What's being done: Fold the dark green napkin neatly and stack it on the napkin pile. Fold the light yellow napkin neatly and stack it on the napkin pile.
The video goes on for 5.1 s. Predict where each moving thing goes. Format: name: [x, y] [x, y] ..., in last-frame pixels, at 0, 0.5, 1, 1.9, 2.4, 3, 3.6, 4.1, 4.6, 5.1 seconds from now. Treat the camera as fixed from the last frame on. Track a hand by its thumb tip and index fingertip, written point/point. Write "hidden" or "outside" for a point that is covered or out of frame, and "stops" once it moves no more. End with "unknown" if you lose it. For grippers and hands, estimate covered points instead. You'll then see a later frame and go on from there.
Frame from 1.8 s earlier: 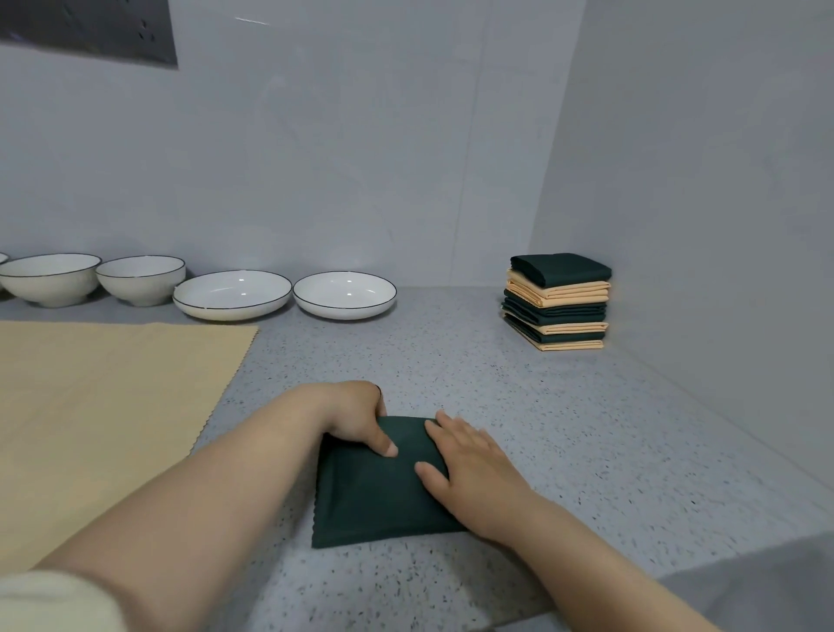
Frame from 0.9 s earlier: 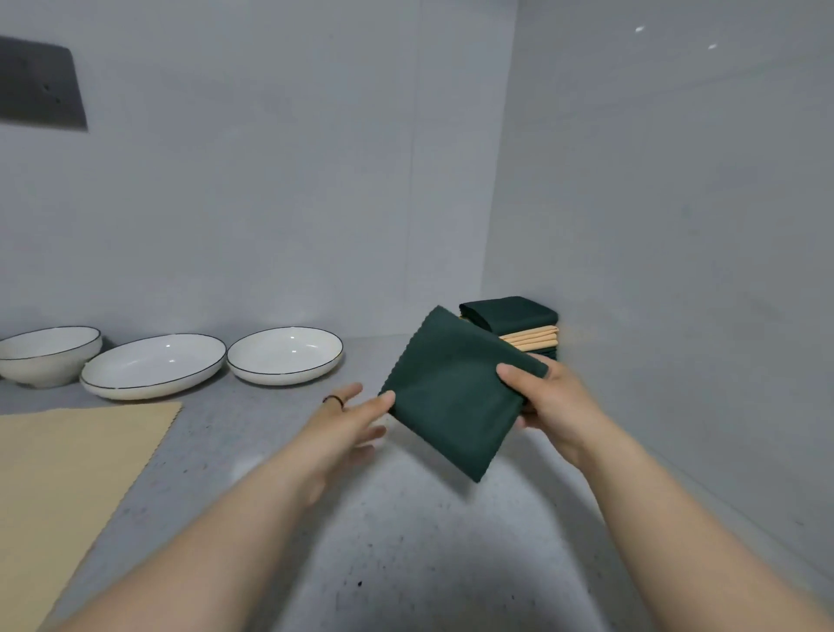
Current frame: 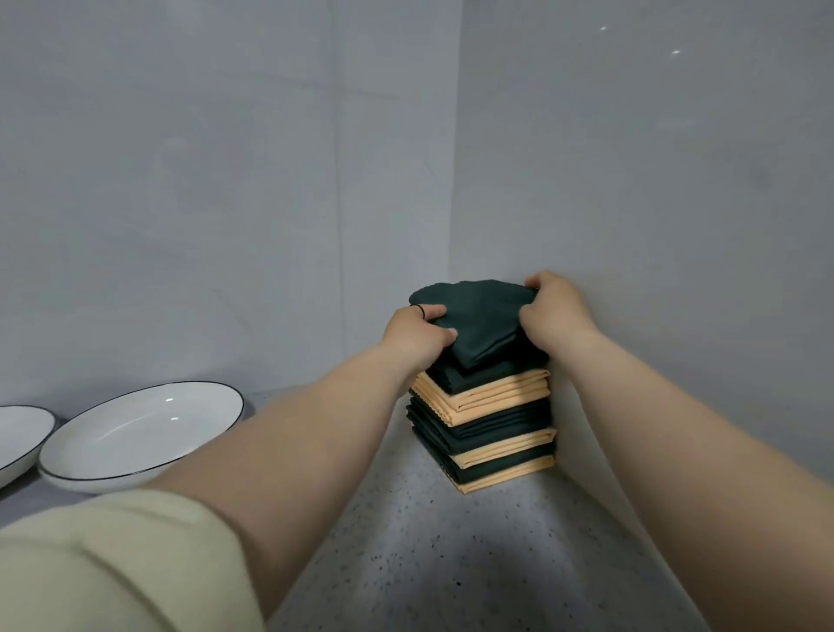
dark green napkin: [477, 315] [465, 341] [460, 353] [475, 339] stops
left hand: [455, 331]/[443, 306] [442, 345]/[440, 332] [444, 360]/[439, 345] outside unknown
right hand: [533, 306]/[526, 280] [506, 316]/[487, 294] [467, 342]/[472, 355] [250, 597]/[250, 568] outside unknown

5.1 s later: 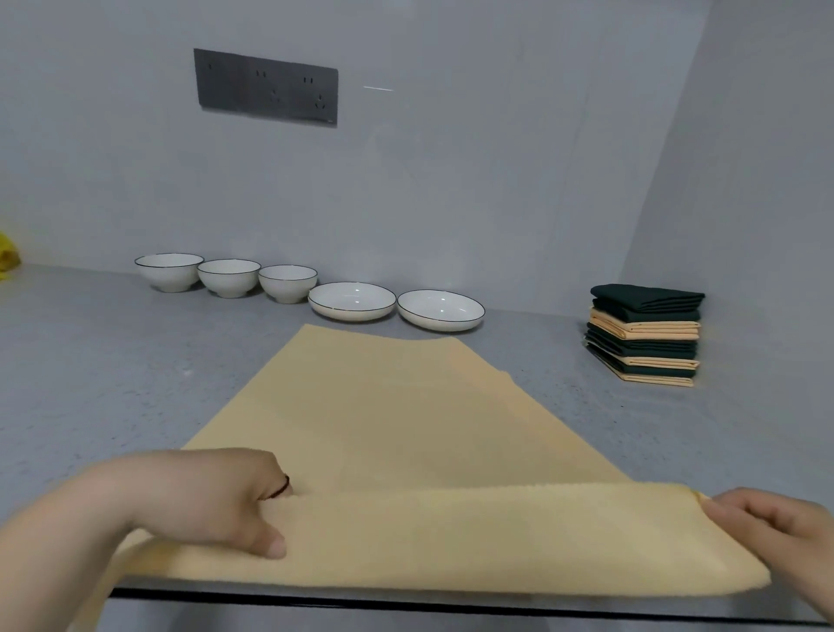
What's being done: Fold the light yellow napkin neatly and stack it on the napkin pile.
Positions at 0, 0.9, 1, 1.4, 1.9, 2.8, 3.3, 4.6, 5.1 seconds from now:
light yellow napkin: [404, 456] [406, 420] [406, 418] [425, 413] [410, 426] [395, 418] [396, 402] [407, 380] [406, 391]
left hand: [289, 541]/[258, 537] [388, 393]/[390, 370] [390, 391]/[392, 372] [394, 392]/[392, 376] [388, 396]/[389, 374] [278, 417]/[264, 390] [298, 333]/[303, 335] [392, 417]/[390, 387] [293, 393]/[283, 368]
right hand: [735, 522]/[691, 532] [502, 381]/[511, 382] [496, 378]/[505, 383] [583, 371]/[578, 374] [463, 449]/[463, 431] [539, 446]/[553, 436] [507, 353]/[502, 359] [434, 423]/[417, 393] [515, 416]/[518, 384]

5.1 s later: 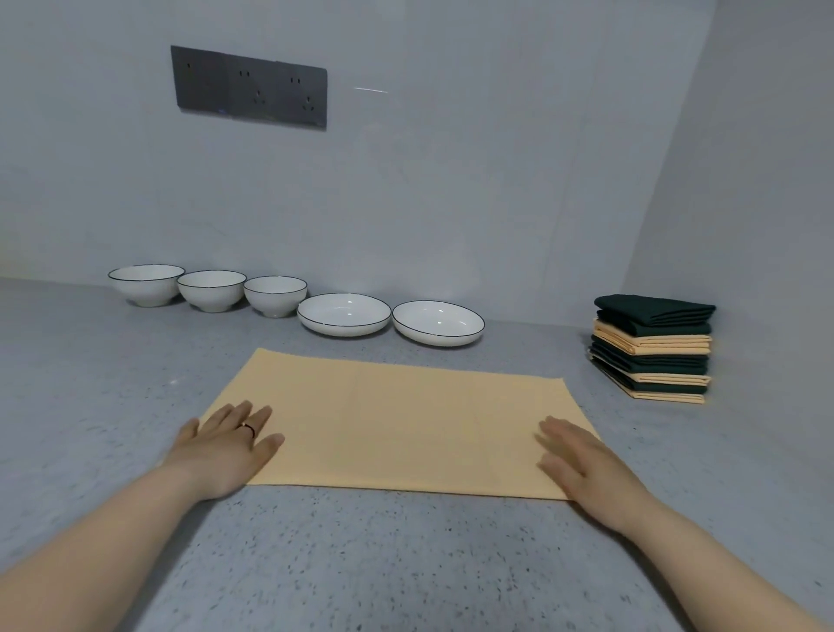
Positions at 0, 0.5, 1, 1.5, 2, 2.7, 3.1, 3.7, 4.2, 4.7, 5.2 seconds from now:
light yellow napkin: [407, 424] [404, 438] [425, 462] [425, 440] [418, 434] [419, 436] [424, 432] [401, 426] [414, 436] [412, 460] [411, 457]
left hand: [280, 426]/[269, 396] [320, 458]/[297, 415] [327, 503]/[356, 495] [313, 391]/[333, 389] [321, 386]/[335, 384] [408, 417]/[406, 387] [406, 423]/[404, 392] [351, 402]/[350, 376] [320, 400]/[323, 378] [362, 405]/[361, 404] [366, 398]/[373, 390]
right hand: [527, 449]/[527, 410] [519, 480]/[474, 449] [561, 507]/[516, 505] [538, 409]/[531, 419] [520, 403]/[509, 404] [516, 400]/[507, 401] [508, 397]/[496, 386] [441, 417]/[442, 391] [521, 415]/[516, 393] [460, 419]/[455, 414] [455, 409]/[451, 415]

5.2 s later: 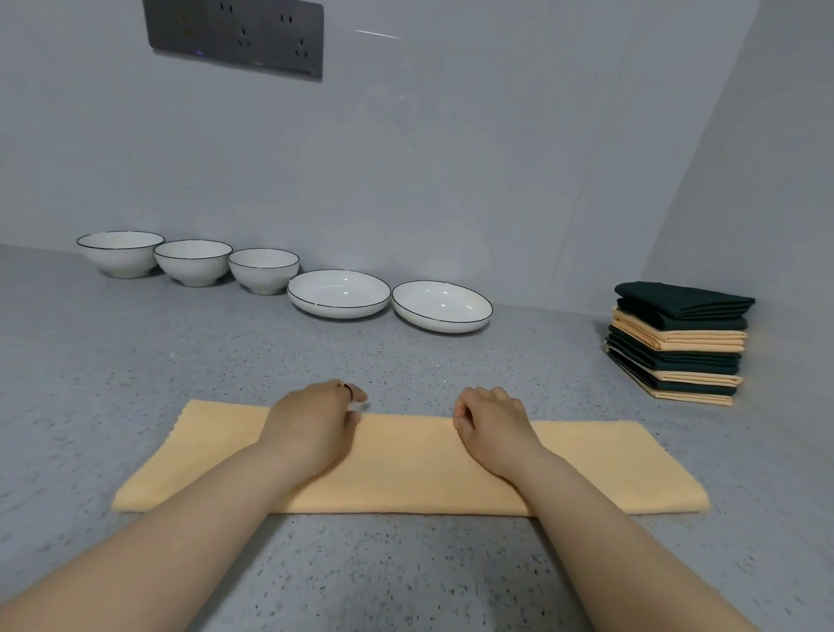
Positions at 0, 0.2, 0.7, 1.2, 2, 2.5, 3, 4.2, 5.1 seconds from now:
light yellow napkin: [409, 461] [418, 459] [416, 459] [419, 458] [427, 514] [447, 551] [483, 543] [470, 441] [473, 432]
left hand: [360, 394]/[367, 383] [404, 438]/[400, 402] [362, 434]/[355, 391] [275, 422]/[269, 385] [295, 554]/[237, 610] outside [423, 464]/[477, 443] [455, 483]/[416, 485] [495, 446]/[477, 391]
right hand: [460, 408]/[456, 416] [469, 414]/[451, 401] [492, 439]/[497, 403] [523, 461]/[510, 425] [530, 442]/[512, 415] outside outside [484, 394]/[477, 391] [474, 376]/[471, 380]

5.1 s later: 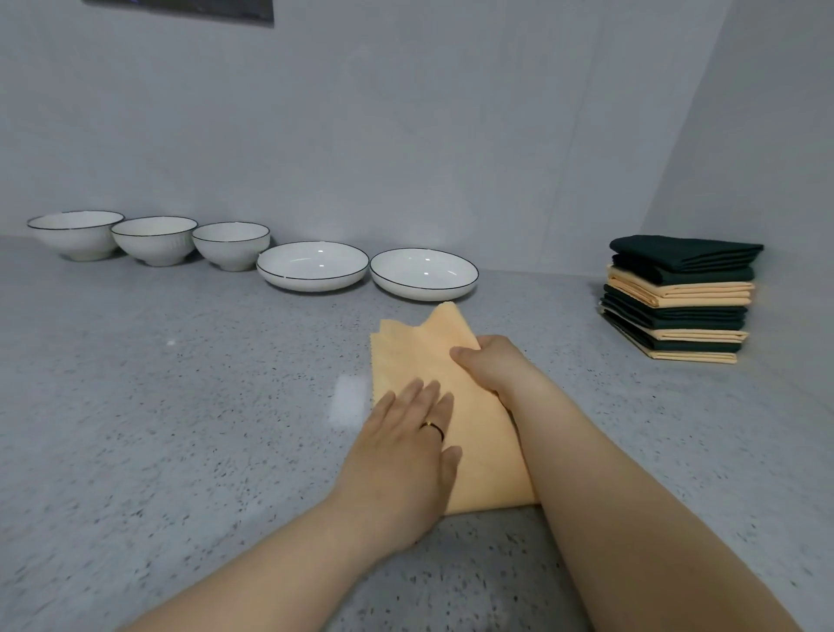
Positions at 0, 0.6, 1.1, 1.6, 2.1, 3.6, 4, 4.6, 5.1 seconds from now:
light yellow napkin: [450, 404] [446, 401] [437, 398] [449, 418] [440, 422] [423, 513] [444, 451] [441, 437] [459, 441]
left hand: [466, 418]/[450, 360] [452, 435]/[440, 382] [454, 439]/[444, 384] [452, 428]/[446, 375] [427, 351]/[420, 321] [300, 527]/[396, 554] [393, 477]/[384, 475] [427, 391]/[425, 334] [451, 387]/[457, 364]
right hand: [452, 345]/[452, 349] [496, 426]/[502, 416] [458, 406]/[449, 369] [452, 349]/[459, 327] [450, 348]/[459, 317] [499, 596]/[467, 542] [501, 449]/[519, 497] [481, 415]/[500, 448] [483, 412]/[491, 345]

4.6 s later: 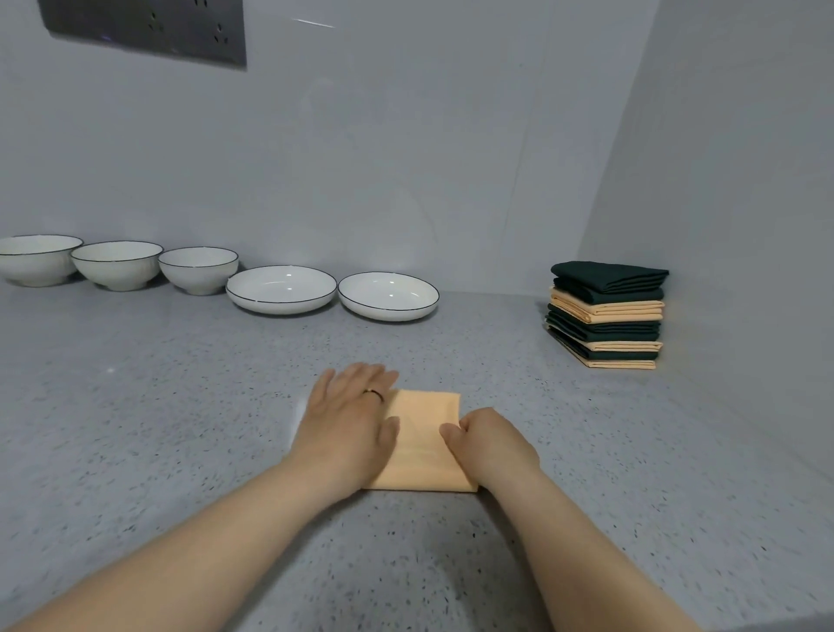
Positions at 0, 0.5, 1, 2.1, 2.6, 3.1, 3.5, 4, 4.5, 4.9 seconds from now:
light yellow napkin: [410, 440] [427, 442] [416, 445] [537, 413] [636, 209] [608, 253] [604, 275] [603, 295] [604, 270] [630, 264]
left hand: [398, 400]/[394, 350] [418, 397]/[423, 376] [409, 414]/[401, 376] [491, 354]/[486, 346] [536, 263]/[537, 272] [564, 268]/[578, 272] [567, 272]/[581, 275] [568, 276]/[581, 279] [515, 270]/[523, 271] [399, 338]/[408, 342]
right hand: [445, 420]/[461, 447] [446, 417]/[451, 359] [424, 428]/[437, 390] [574, 391]/[550, 378] [677, 209]/[663, 206] [643, 240]/[632, 241] [632, 260]/[631, 248] [584, 284]/[576, 284] [611, 254]/[601, 245] [545, 316]/[530, 316]

